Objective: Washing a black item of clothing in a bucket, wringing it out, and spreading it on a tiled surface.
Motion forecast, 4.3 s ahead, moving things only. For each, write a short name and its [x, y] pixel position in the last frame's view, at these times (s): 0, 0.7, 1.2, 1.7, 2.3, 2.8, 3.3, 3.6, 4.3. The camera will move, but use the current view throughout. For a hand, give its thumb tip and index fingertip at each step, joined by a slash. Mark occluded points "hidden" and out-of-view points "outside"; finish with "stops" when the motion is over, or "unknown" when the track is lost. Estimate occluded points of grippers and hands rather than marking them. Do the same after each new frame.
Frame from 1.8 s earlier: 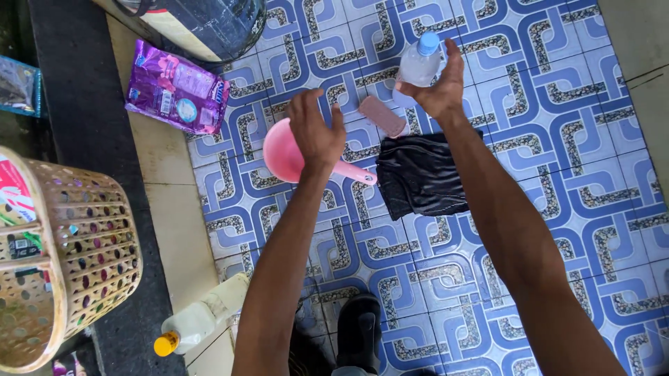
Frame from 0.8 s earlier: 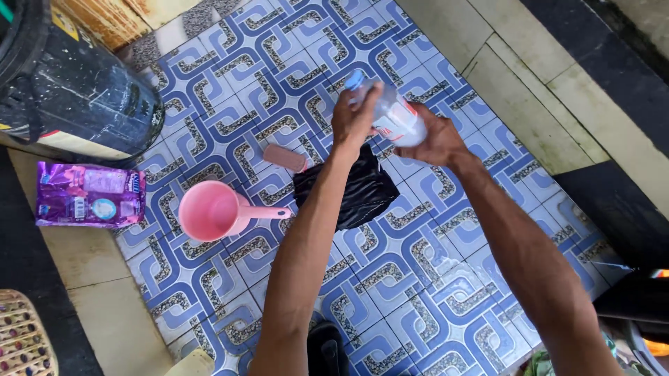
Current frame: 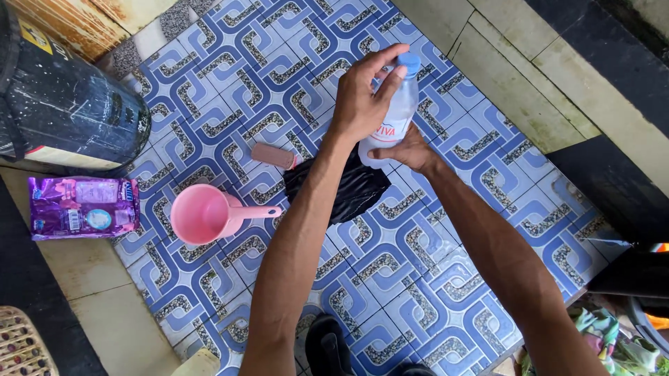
clear plastic bottle with red label: [392, 117] [364, 143] [422, 131] [526, 158] [604, 200] [614, 241] [614, 247] [622, 237] [606, 182]
blue bottle cap: [409, 64] [421, 75] [431, 85] [551, 111] [557, 143] [560, 161] [560, 160] [574, 162] [601, 139]
left hand: [403, 72]/[405, 46] [331, 129]/[340, 137] [439, 91]/[434, 78] [531, 120]/[535, 105] [555, 137]/[521, 144] [538, 161]/[536, 147] [537, 161]/[536, 146] [551, 162]/[547, 149] [583, 141]/[545, 144]
right hand: [373, 157]/[376, 116] [394, 169]/[379, 131] [406, 172]/[406, 132] [496, 179]/[511, 136] [576, 219]/[611, 181] [592, 260]/[618, 223] [594, 268]/[622, 229] [592, 257]/[633, 227] [568, 203]/[614, 155]

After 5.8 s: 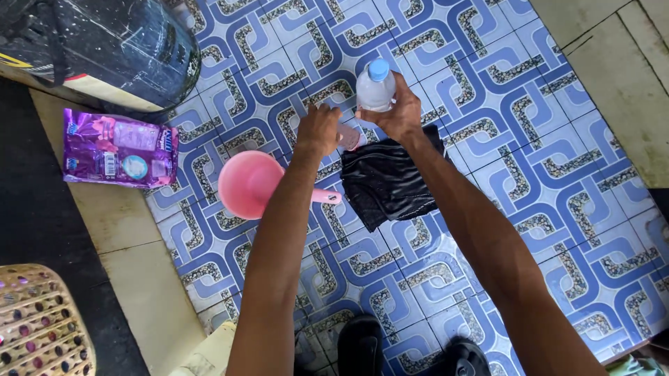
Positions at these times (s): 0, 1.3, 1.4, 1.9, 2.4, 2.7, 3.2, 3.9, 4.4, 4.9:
blue bottle cap: [378, 70] [362, 78] stops
pink scrub brush: [343, 135] [571, 223] [567, 242] [584, 193] [610, 193] [603, 262] [616, 237] [664, 234] outside [658, 219]
left hand: [340, 139]/[338, 116] [547, 225]/[564, 199] [555, 246]/[568, 226] [560, 206]/[575, 192] [587, 198]/[600, 189] [574, 266]/[587, 259] [579, 235]/[595, 232] [633, 244]/[651, 231] outside [631, 237]/[657, 212]
right hand: [356, 117]/[381, 73] [579, 246]/[589, 219] [577, 265]/[579, 237] [594, 215]/[602, 205] [622, 216]/[629, 202] [618, 289]/[626, 278] [628, 264]/[635, 252] [657, 259]/[661, 246] outside [655, 244]/[660, 225]

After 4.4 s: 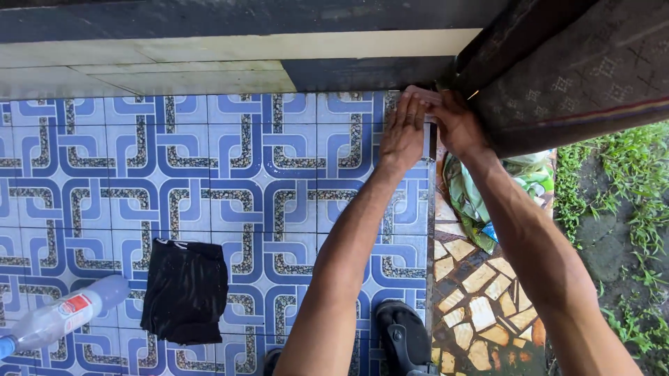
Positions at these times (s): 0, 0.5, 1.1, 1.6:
pink scrub brush: [424, 96] [285, 103] [302, 104] [387, 113]
left hand: [410, 129]/[421, 99] [294, 132]/[278, 103] [306, 135]/[295, 106] [372, 146]/[377, 110]
right hand: [432, 118]/[427, 109] [304, 120]/[287, 108] [320, 125]/[302, 112] [396, 131]/[388, 121]

